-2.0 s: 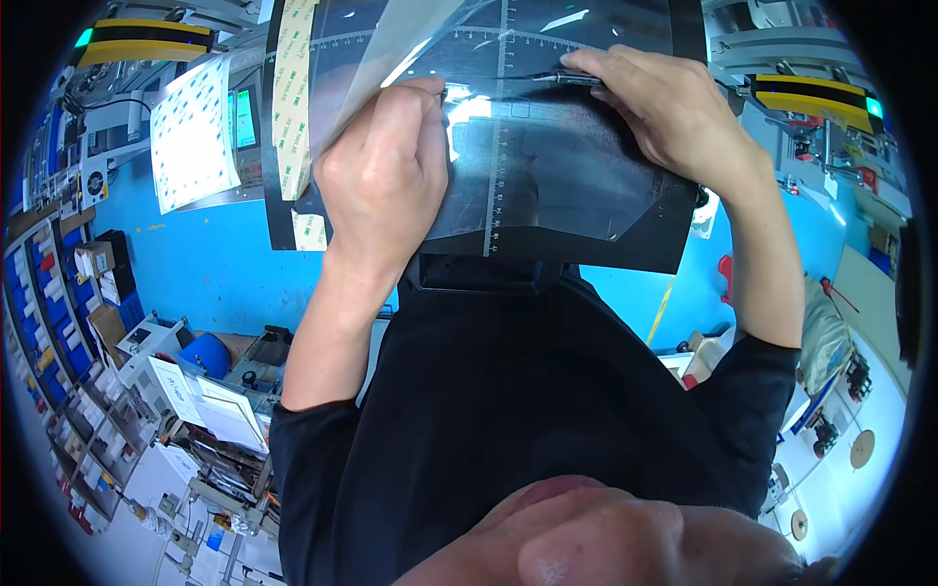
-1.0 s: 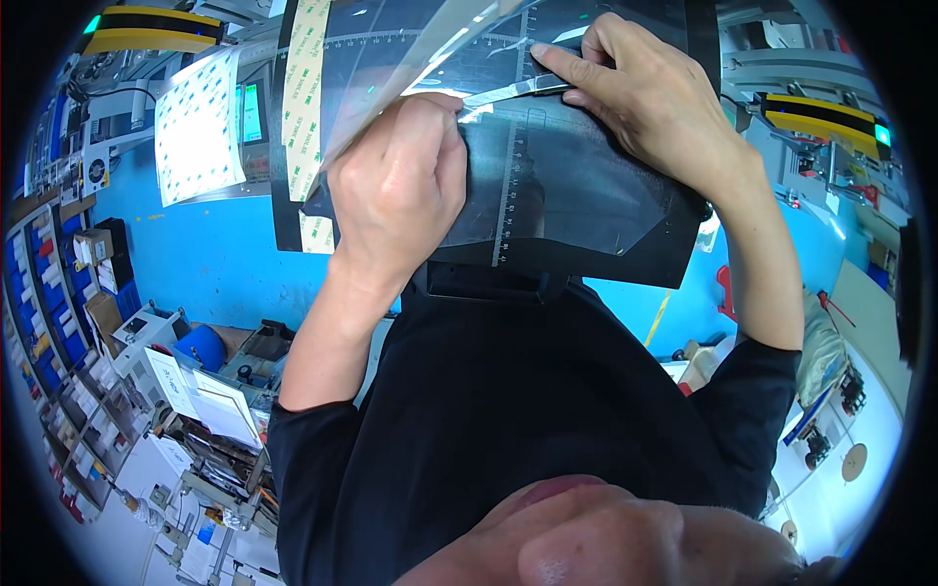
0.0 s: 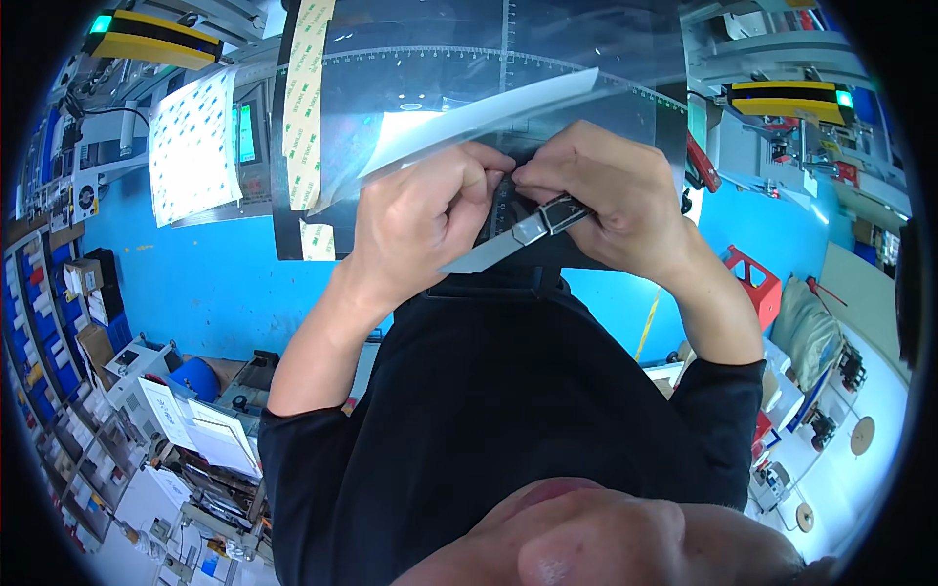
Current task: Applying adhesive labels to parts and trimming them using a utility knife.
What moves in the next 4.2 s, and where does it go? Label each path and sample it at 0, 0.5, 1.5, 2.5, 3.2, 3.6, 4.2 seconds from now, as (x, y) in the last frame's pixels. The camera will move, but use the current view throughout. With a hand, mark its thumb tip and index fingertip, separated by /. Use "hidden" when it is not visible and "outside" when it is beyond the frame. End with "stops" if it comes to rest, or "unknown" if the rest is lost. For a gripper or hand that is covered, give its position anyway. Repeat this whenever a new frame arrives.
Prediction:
black utility knife: (533, 226) (562, 145) (559, 81) (568, 101) (609, 91) (608, 89) (569, 70)
clear plastic film sheet: (462, 110) (467, 106) (409, 93) (419, 94) (432, 57) (434, 67) (386, 81)
white rectangular label strip: (484, 114) (493, 114) (443, 71) (460, 69) (479, 41) (480, 48) (403, 68)
left hand: (484, 178)/(468, 193) (483, 178)/(472, 187) (460, 160)/(454, 166) (465, 157)/(461, 153) (503, 147)/(492, 135) (501, 150)/(490, 140) (464, 155)/(456, 134)
right hand: (553, 194)/(529, 173) (565, 145)/(557, 127) (542, 108)/(547, 95) (544, 118)/(546, 106) (537, 158)/(543, 136) (545, 148)/(554, 137) (547, 109)/(555, 108)

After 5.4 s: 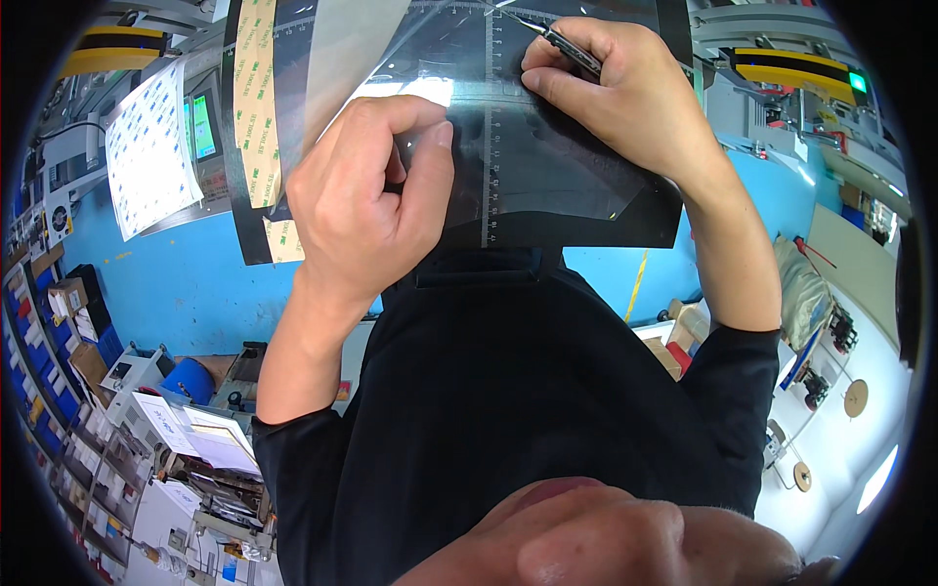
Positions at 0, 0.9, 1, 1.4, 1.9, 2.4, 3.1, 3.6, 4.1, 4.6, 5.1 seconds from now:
black utility knife: (561, 44) (546, 45) (550, 45) (703, 163) (753, 225) (748, 218) (735, 202) (737, 209) (735, 216) (696, 185) (673, 145)
clear plastic film sheet: (340, 62) (410, 64) (418, 65) (450, 69) (468, 80) stops
white rectangular label strip: (352, 44) (433, 52) (442, 54) (477, 62) (468, 136) stops
right hand: (535, 78)/(540, 67) (527, 76)/(543, 57) (532, 71)/(556, 57) (655, 164)/(664, 140) (711, 207)/(712, 194) (703, 201)/(707, 187) (688, 185)/(690, 172) (690, 192)/(689, 180) (696, 200)/(698, 185) (685, 191)/(685, 173) (660, 143)/(667, 127)

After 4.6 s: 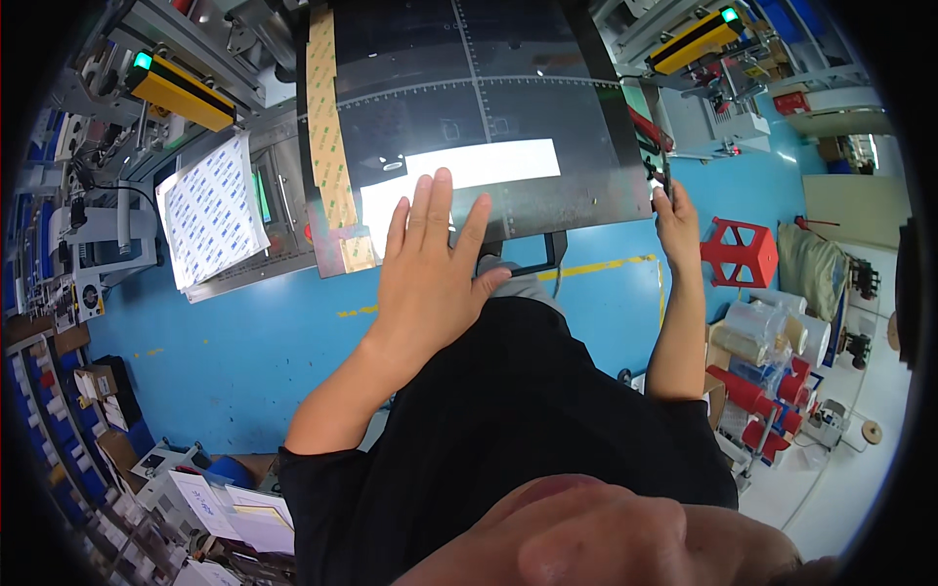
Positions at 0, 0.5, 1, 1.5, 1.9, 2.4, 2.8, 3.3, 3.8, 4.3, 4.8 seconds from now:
black utility knife: (664, 180) (637, 157) hidden hidden hidden hidden hidden hidden hidden hidden hidden
white rectangular label strip: (482, 163) (482, 163) (482, 163) (482, 163) (480, 168) (478, 170) (490, 186) (507, 176) (508, 176) (492, 180) (483, 180)
left hand: (500, 271)/(487, 199) (493, 268)/(470, 210) (450, 244)/(435, 211) (420, 192)/(405, 163) (422, 196)/(408, 167) (420, 200)/(408, 171) (421, 204)/(407, 183) (438, 184)/(416, 169) (440, 185)/(417, 173) (434, 185)/(410, 175) (424, 189)/(405, 169)
right hand: (656, 188)/(653, 175) (626, 160)/(627, 145) (615, 136)/(614, 132) (664, 160)/(657, 146) (619, 167)/(579, 177) (605, 173)/(578, 158) (568, 179)/(559, 146) (567, 162)/(578, 147) (572, 175)/(569, 147) (563, 172)/(568, 148) (553, 177)/(565, 151)

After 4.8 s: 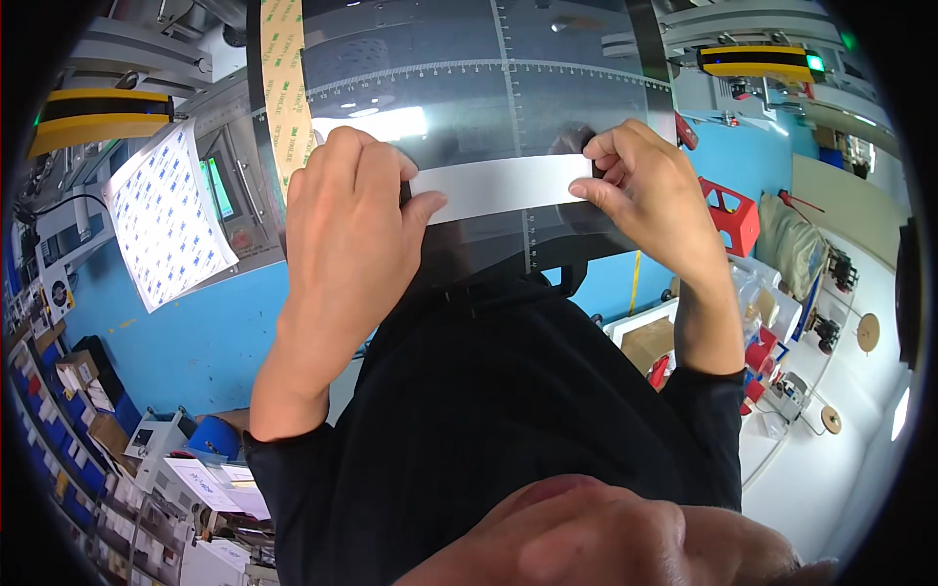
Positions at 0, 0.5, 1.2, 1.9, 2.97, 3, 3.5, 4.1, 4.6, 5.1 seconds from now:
white rectangular label strip: (498, 185) (498, 185) (495, 185) (496, 184) (488, 186) (489, 186) (490, 187) (493, 271) (495, 191) (502, 191)
left hand: (426, 199)/(404, 181) (422, 203)/(406, 175) (419, 199)/(400, 180) (417, 195)/(398, 178) (418, 200)/(412, 140) (421, 202)/(411, 139) (429, 228)/(407, 129) (434, 276)/(417, 250) (418, 186)/(397, 175) (420, 189)/(392, 179)
right hand: (581, 188)/(600, 160) (582, 197)/(596, 158) (582, 196)/(594, 161) (578, 182)/(596, 162) (584, 169)/(597, 163) (585, 168)/(598, 163) (582, 209)/(583, 204) (603, 275)/(603, 277) (582, 172)/(589, 157) (579, 162)/(598, 151)

